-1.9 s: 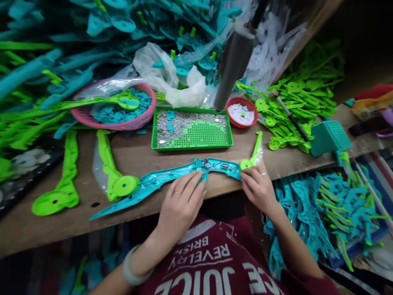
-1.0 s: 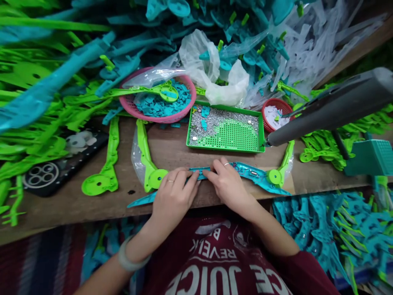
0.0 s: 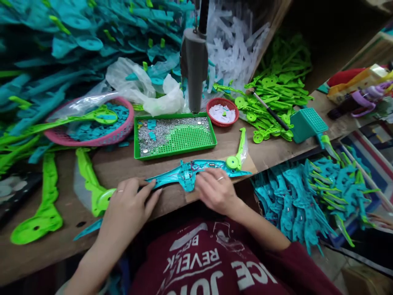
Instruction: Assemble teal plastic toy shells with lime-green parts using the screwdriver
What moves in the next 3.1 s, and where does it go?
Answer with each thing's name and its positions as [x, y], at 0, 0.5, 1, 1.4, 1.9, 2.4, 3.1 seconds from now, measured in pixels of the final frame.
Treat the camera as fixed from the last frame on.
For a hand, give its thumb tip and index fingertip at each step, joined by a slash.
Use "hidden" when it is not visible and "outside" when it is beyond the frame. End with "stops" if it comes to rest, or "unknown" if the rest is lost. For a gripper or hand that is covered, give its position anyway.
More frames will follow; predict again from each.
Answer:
right hand: [196, 188]/[193, 177] [213, 178]/[213, 173] [186, 183]/[191, 179] [205, 188]/[207, 178] [185, 190]/[187, 177] [196, 192]/[199, 180] [185, 191]/[190, 178]

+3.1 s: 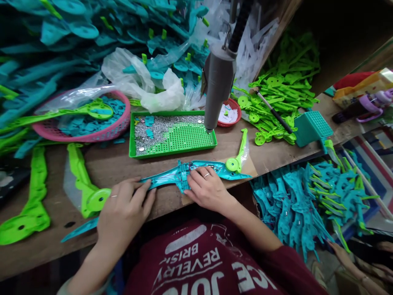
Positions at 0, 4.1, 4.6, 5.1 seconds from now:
teal shell half with green blades: [183, 175] [185, 152] stops

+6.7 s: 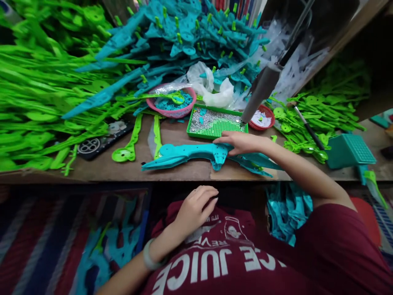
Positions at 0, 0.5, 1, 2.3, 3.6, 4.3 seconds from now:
left hand: [214, 200]/[219, 196] [219, 171]/[216, 163] [220, 170]/[214, 167] [220, 171]/[216, 168] [213, 172]/[211, 163] [216, 169]/[226, 156]
right hand: [228, 154]/[213, 145] [227, 157]/[214, 147] [228, 155]/[217, 146] [228, 160]/[218, 148] [229, 161]/[219, 148] [252, 119]/[254, 108]

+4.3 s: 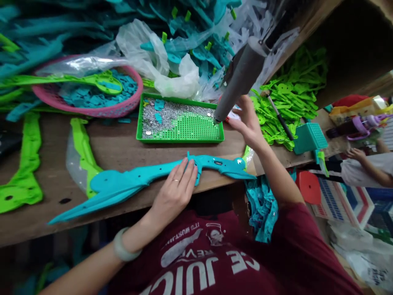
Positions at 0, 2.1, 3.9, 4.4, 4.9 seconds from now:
teal outer shell cover: [194, 166] hidden [188, 165] [191, 168] [185, 169]
gray electric screwdriver: [241, 78] [198, 155] [196, 130] hidden hidden
right hand: [229, 121]/[230, 105] [174, 177]/[174, 164] [207, 171]/[213, 143] unknown

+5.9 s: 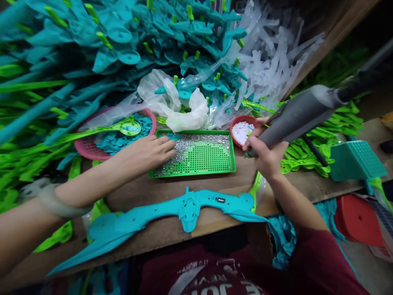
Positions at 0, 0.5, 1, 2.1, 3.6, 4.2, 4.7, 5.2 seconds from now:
teal outer shell cover: [189, 209] [189, 209] [189, 209] [192, 216] [190, 200] [190, 209] stops
gray electric screwdriver: [295, 119] [278, 112] [263, 120] hidden [248, 114] [280, 155] [271, 137] [265, 125]
small teal battery cover: hidden hidden [218, 167] [216, 197] hidden [220, 198] [216, 199] [215, 199]
left hand: [164, 147]/[166, 155] [225, 153]/[224, 153] [224, 165]/[218, 163] [221, 200]/[213, 202] [224, 211]/[217, 206] [218, 222]/[226, 206] [216, 227]/[226, 216] [222, 221]/[228, 205]
right hand: [250, 139]/[255, 135] [236, 128]/[239, 132] [232, 130]/[235, 135] unknown

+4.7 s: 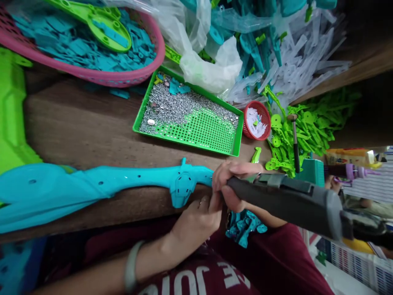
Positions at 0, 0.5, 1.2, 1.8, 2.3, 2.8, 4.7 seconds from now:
gray electric screwdriver: [328, 139] [313, 125] [285, 105] [350, 152] hidden hidden hidden
left hand: [208, 207]/[218, 198] [213, 201]/[222, 188] [224, 202]/[233, 191] [227, 204]/[235, 193] [227, 207]/[230, 203] [225, 206]/[231, 201] [226, 207]/[232, 199]

